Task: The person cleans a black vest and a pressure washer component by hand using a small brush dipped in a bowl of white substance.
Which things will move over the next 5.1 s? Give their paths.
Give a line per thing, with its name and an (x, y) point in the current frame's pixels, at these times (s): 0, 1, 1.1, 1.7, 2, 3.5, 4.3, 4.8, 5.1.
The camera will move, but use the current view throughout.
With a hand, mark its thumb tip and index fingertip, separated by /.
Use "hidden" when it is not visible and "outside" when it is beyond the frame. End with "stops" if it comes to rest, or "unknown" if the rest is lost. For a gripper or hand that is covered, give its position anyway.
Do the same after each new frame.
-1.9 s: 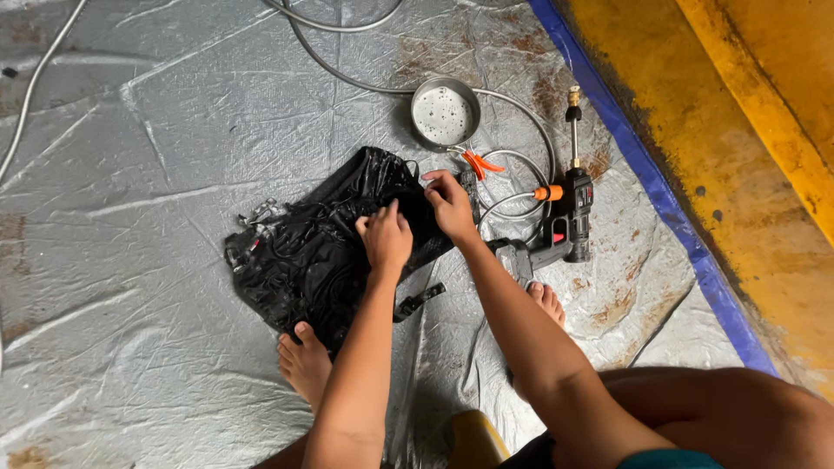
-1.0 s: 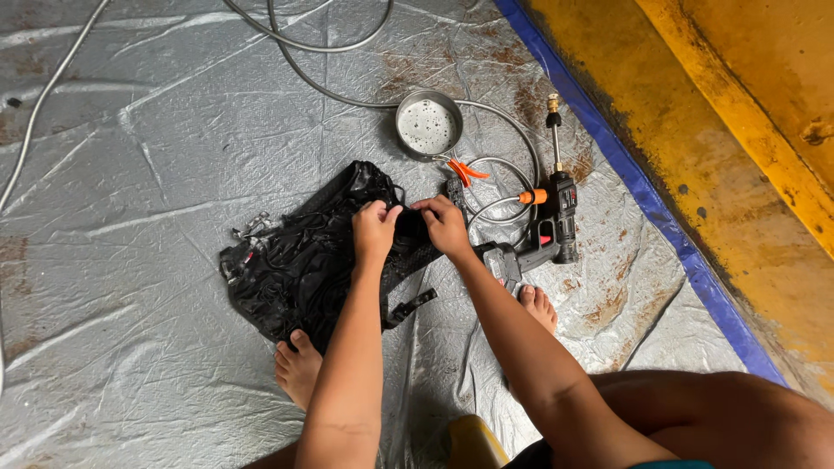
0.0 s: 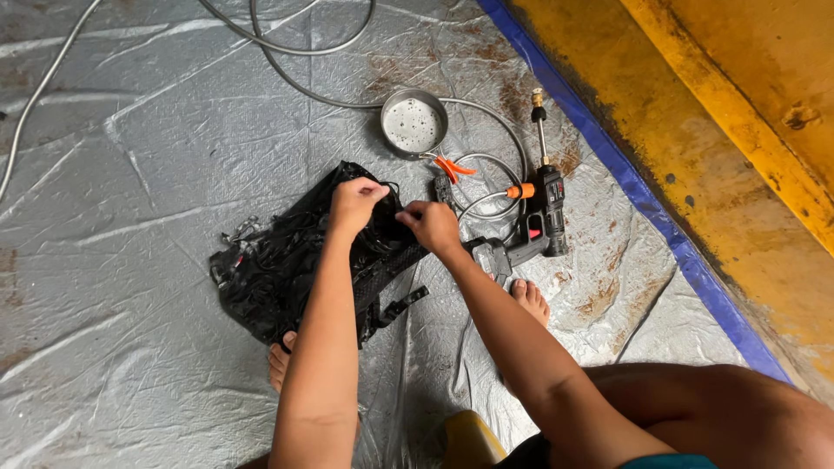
black vest: (310, 262) (313, 259) (314, 257) (326, 257) (319, 256) (320, 257) (323, 264) stops
small scrub brush: (443, 191) hidden hidden (444, 191) (430, 196) (382, 222) (387, 226) (354, 260) (375, 250)
left hand: (388, 190)/(385, 188) (378, 187)/(373, 180) (384, 198)/(378, 180) (325, 214)/(330, 208) (357, 222)/(355, 209) (377, 263)/(355, 242) (371, 280)/(347, 262) (370, 289)/(348, 270) (354, 287)/(348, 268)
right hand: (398, 216)/(404, 214) (409, 196)/(414, 191) (412, 187)/(415, 176) (441, 209)/(454, 188) (431, 218)/(444, 198) (387, 233)/(379, 217) (391, 240)/(385, 227) (363, 272)/(347, 266) (378, 257)/(367, 247)

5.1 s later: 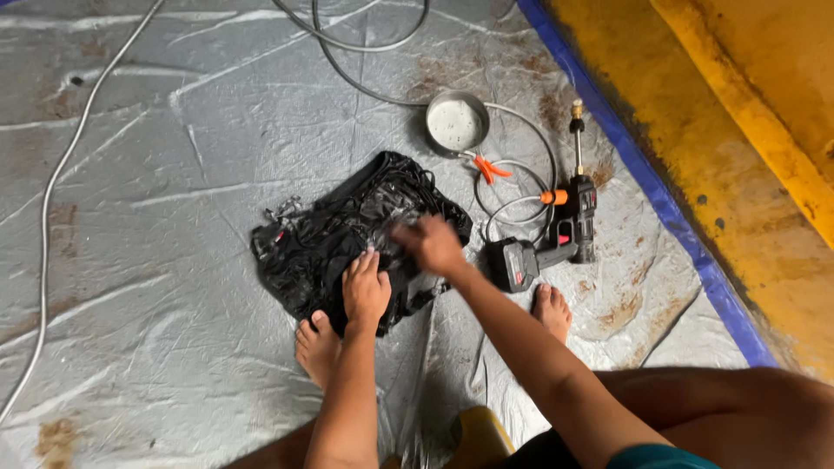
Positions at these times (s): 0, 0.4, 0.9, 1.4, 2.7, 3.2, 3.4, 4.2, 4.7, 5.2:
small scrub brush: (405, 234) (425, 211) (389, 245) (430, 203) (438, 202) (449, 203) (452, 200) (486, 182) (468, 168) (446, 204)
left hand: (380, 269)/(376, 251) (377, 262)/(379, 249) (375, 273)/(374, 250) (376, 271)/(375, 252) (370, 262)/(373, 245) (384, 186)/(382, 180) (386, 160)/(384, 156) (426, 206)/(421, 209) (433, 231)/(429, 215) (435, 242)/(434, 213)
right hand: (407, 243)/(397, 232) (424, 224)/(419, 208) (391, 259)/(375, 242) (430, 220)/(423, 200) (434, 219)/(430, 200) (445, 215)/(461, 200) (451, 217)/(462, 203) (469, 192)/(482, 180) (456, 179)/(473, 163) (447, 211)/(450, 191)

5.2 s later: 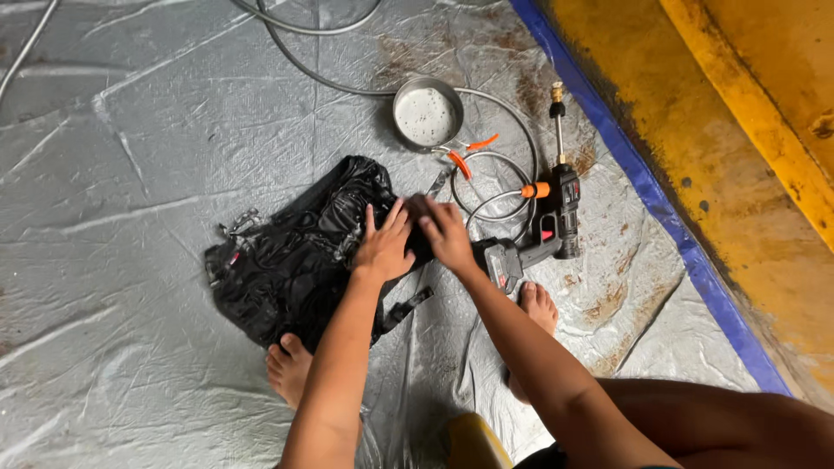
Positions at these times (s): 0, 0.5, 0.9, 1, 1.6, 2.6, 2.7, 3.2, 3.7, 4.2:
small scrub brush: (422, 211) (436, 191) (426, 193) (409, 223) (408, 219) (406, 221) (425, 204) (435, 191) (428, 206) (447, 187)
left hand: (413, 253)/(410, 220) (395, 265)/(393, 236) (396, 263)/(395, 233) (397, 263)/(396, 234) (396, 260)/(395, 233) (387, 266)/(392, 234) stops
right hand: (424, 219)/(426, 196) (430, 208)/(431, 184) (429, 210)/(421, 187) (422, 236)/(406, 224) (415, 231)/(397, 211) (421, 239)/(401, 222) (433, 219)/(418, 197) (433, 212)/(429, 185) (435, 225)/(425, 204) (444, 208)/(443, 182)

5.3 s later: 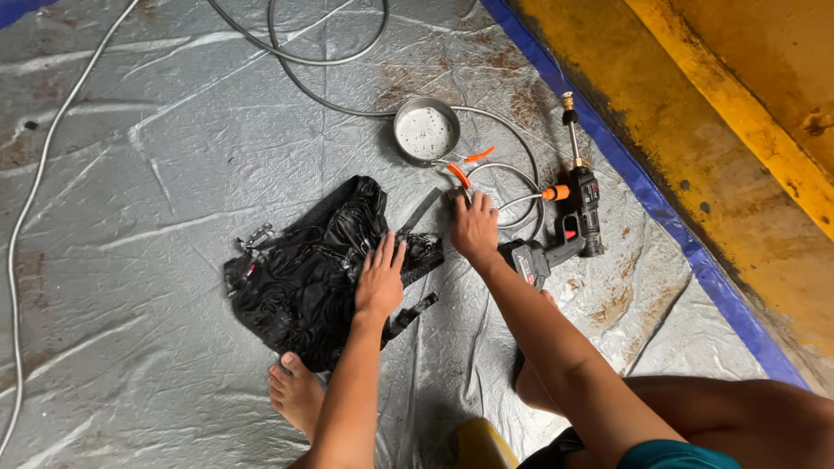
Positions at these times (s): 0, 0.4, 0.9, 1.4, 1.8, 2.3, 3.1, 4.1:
black vest: (328, 274) (333, 273) (334, 270) (331, 268) (335, 263) stops
small scrub brush: (460, 198) (440, 205) (458, 197) (431, 147) (425, 142) (409, 155) (395, 210) (400, 189)
left hand: (398, 278)/(401, 243) (391, 254)/(382, 257) (354, 261)/(359, 242) (378, 245)/(359, 231) (387, 231)/(368, 230) (367, 239)/(361, 242) (346, 216)/(343, 230) (349, 237)/(335, 218)
right hand: (453, 224)/(458, 200) (424, 221)/(426, 214) (453, 210)/(465, 193) (422, 165)/(437, 137) (421, 155)/(426, 142) (410, 175)/(411, 156) (390, 223)/(390, 205) (391, 209)/(392, 195)

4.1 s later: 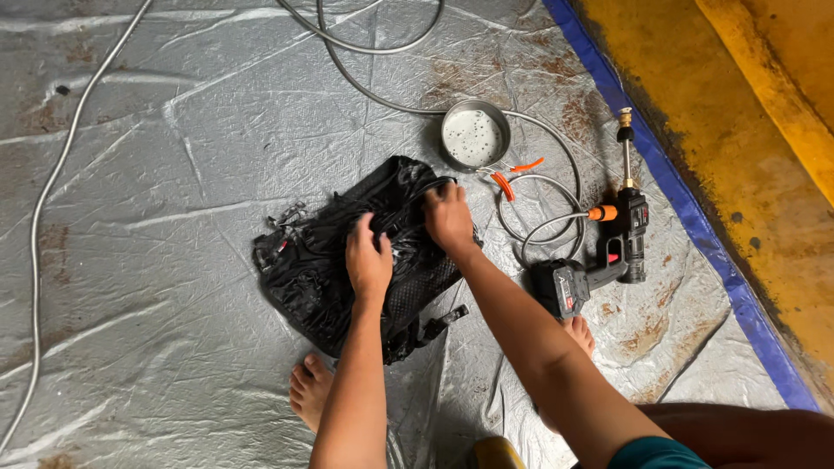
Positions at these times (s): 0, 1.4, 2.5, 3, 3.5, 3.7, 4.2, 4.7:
black vest: (362, 261) (361, 268) (365, 269) (368, 261) (370, 269) (371, 269) (365, 271) (382, 268)
small scrub brush: (437, 190) (428, 241) (447, 223) (401, 244) (430, 215) (406, 242) (420, 239) (433, 303)
left hand: (381, 236)/(368, 215) (423, 281)/(428, 252) (409, 255)/(395, 258) (379, 256)/(368, 244) (371, 256)/(378, 252) (385, 256)/(368, 249) (386, 280)/(362, 252) (396, 284)/(426, 257)
right hand: (425, 210)/(427, 195) (435, 265)/(424, 247) (444, 242)/(438, 218) (420, 237)/(418, 231) (421, 234)/(417, 222) (414, 260)/(406, 244) (431, 253)/(409, 232) (423, 324)/(435, 305)

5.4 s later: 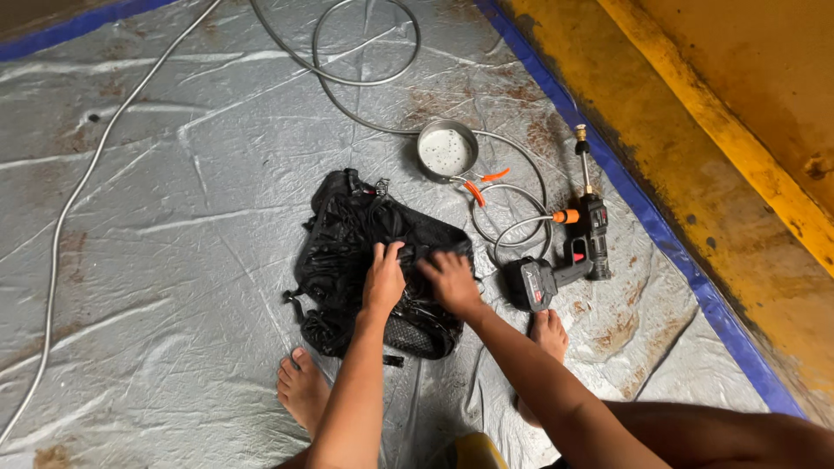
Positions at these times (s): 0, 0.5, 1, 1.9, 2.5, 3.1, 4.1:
small scrub brush: (429, 266) (418, 274) (429, 259) (409, 288) (416, 278) (427, 278) (448, 277)
left hand: (397, 263)/(402, 244) (389, 276)/(379, 254) (387, 266)/(381, 257) (379, 293)/(373, 264) (386, 286)/(381, 282) (402, 289)/(390, 286) (371, 278)/(370, 279)
right hand: (430, 276)/(417, 263) (415, 285)/(409, 271) (420, 267)/(420, 253) (418, 300)/(405, 288) (421, 288)/(409, 284) (428, 289)/(419, 287) (445, 286)/(445, 283)

